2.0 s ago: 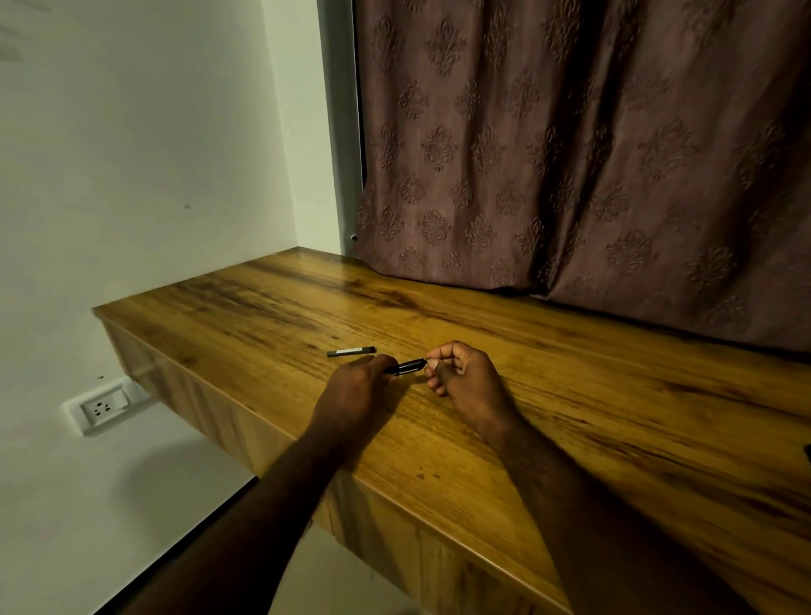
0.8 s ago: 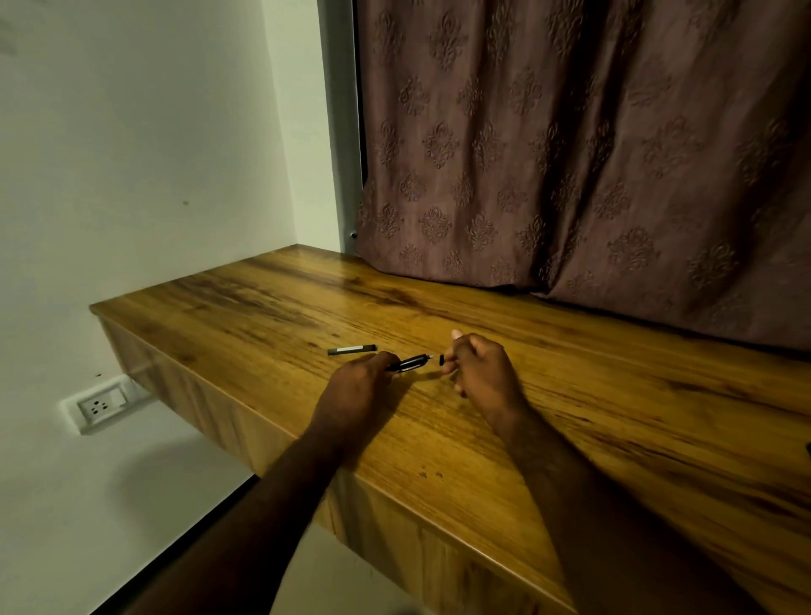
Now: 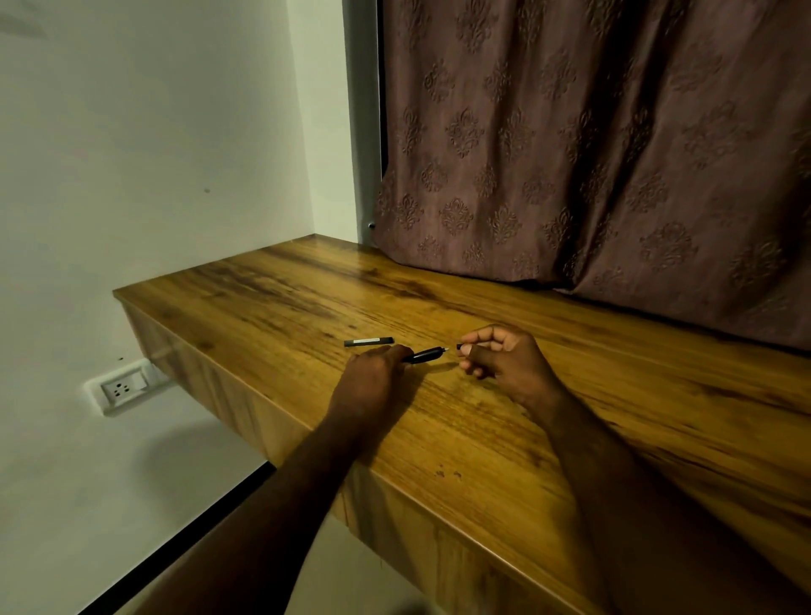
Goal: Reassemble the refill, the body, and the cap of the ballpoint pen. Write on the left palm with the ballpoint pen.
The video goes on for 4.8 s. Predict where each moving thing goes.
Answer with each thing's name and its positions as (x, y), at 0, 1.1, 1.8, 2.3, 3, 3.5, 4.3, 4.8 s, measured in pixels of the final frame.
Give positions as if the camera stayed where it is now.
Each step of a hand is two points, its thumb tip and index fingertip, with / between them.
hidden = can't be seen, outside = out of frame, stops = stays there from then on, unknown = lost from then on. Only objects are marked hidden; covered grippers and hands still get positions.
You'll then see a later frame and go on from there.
black ballpoint pen: (419, 358) (424, 363) (426, 361) (432, 351) (448, 341) (482, 285) (491, 298) (489, 301)
left hand: (424, 361)/(415, 365) (423, 365)/(422, 365) (430, 364)/(424, 369) (425, 357)/(426, 377) (418, 364)/(429, 372) (424, 358)/(435, 366) (407, 351)/(438, 356) (407, 350)/(440, 360)
right hand: (463, 350)/(463, 344) (451, 354)/(452, 356) (451, 344)/(452, 358) (464, 327)/(465, 334) (492, 306)/(478, 314) (516, 250)/(485, 265) (533, 248)/(503, 287) (528, 250)/(501, 290)

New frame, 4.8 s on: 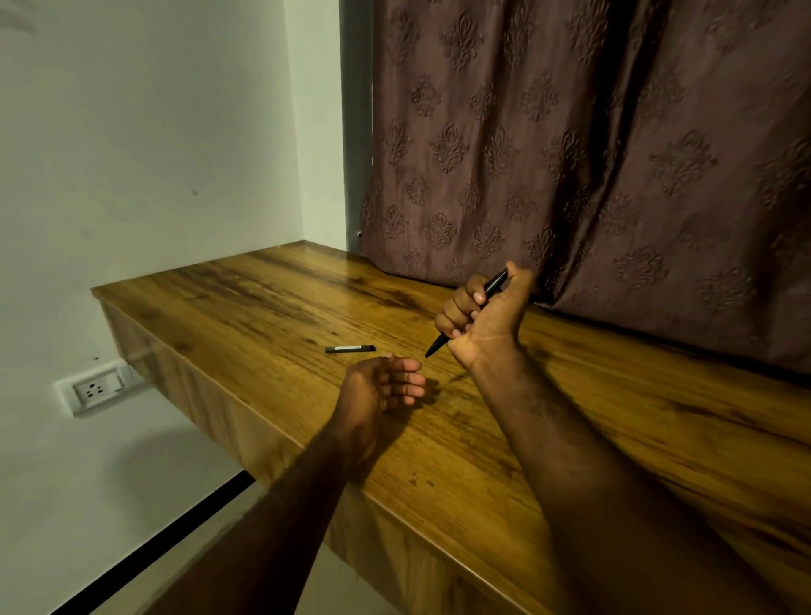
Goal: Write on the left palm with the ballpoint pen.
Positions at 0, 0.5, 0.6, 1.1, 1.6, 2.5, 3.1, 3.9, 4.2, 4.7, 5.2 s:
black ballpoint pen: (468, 312) (473, 311) (471, 313) (472, 321) (473, 317) (471, 320) (468, 325) (466, 329) (465, 329) (468, 328) (471, 324)

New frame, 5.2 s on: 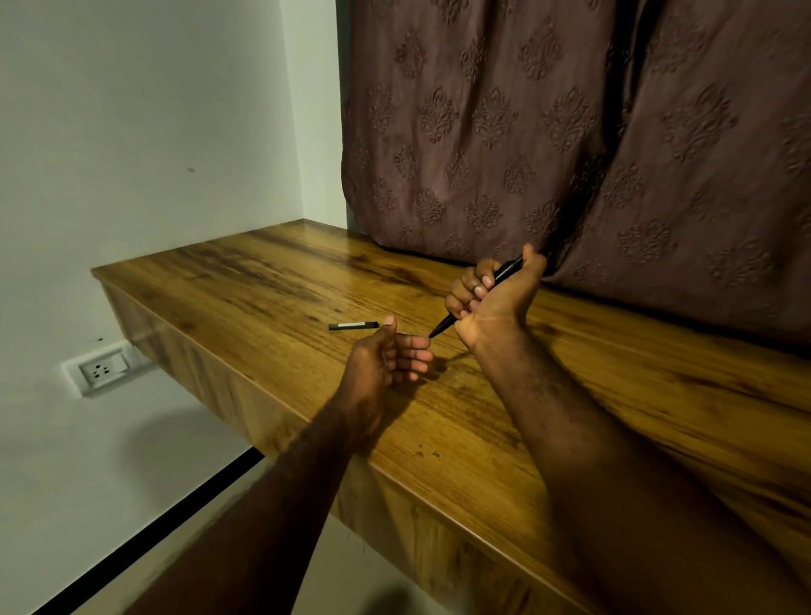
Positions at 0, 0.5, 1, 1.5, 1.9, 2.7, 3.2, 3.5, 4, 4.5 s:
black ballpoint pen: (476, 297) (471, 294) (465, 295) (466, 293) (469, 292) (470, 295) (465, 297) (466, 295) (452, 292) (467, 291)
right hand: (521, 245)/(488, 283) (504, 238)/(482, 280) (490, 235)/(471, 279) (493, 234)/(473, 277) (501, 237)/(476, 276) (508, 238)/(480, 278) (494, 236)/(474, 275) (502, 235)/(474, 273) (479, 232)/(456, 251) (497, 237)/(475, 265)

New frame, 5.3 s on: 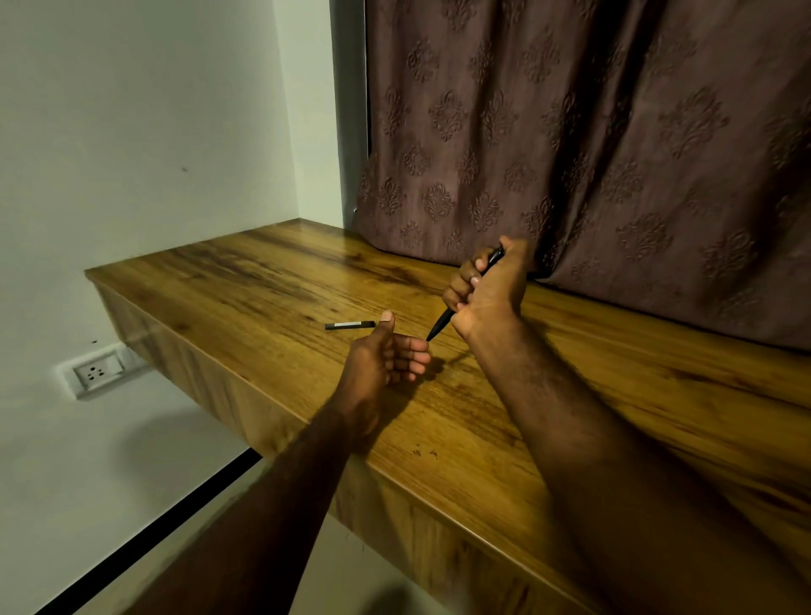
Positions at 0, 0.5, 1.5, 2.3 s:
right hand: (497, 239)/(480, 265) (494, 241)/(477, 269) (494, 234)/(471, 267) (488, 220)/(467, 259)

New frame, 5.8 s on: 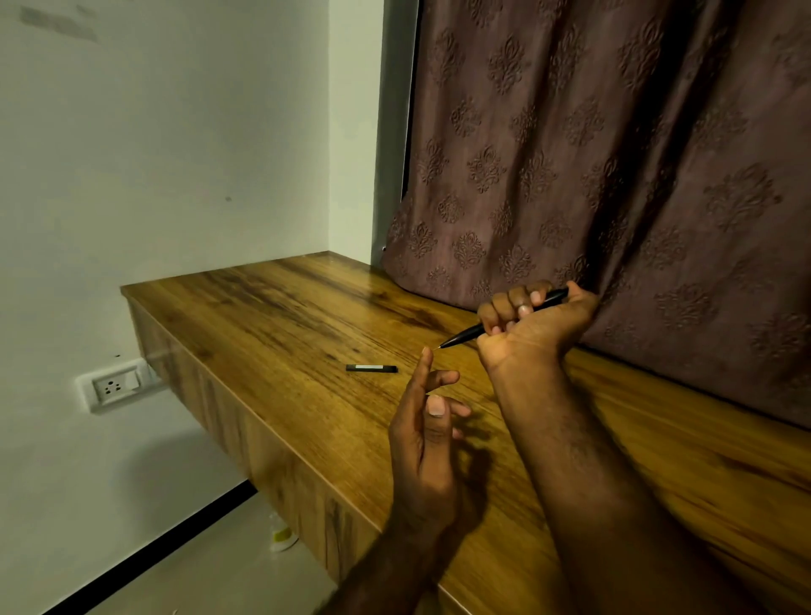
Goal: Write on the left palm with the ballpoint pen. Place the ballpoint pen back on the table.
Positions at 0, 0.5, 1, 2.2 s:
black ballpoint pen: hidden hidden (487, 331) (375, 380)

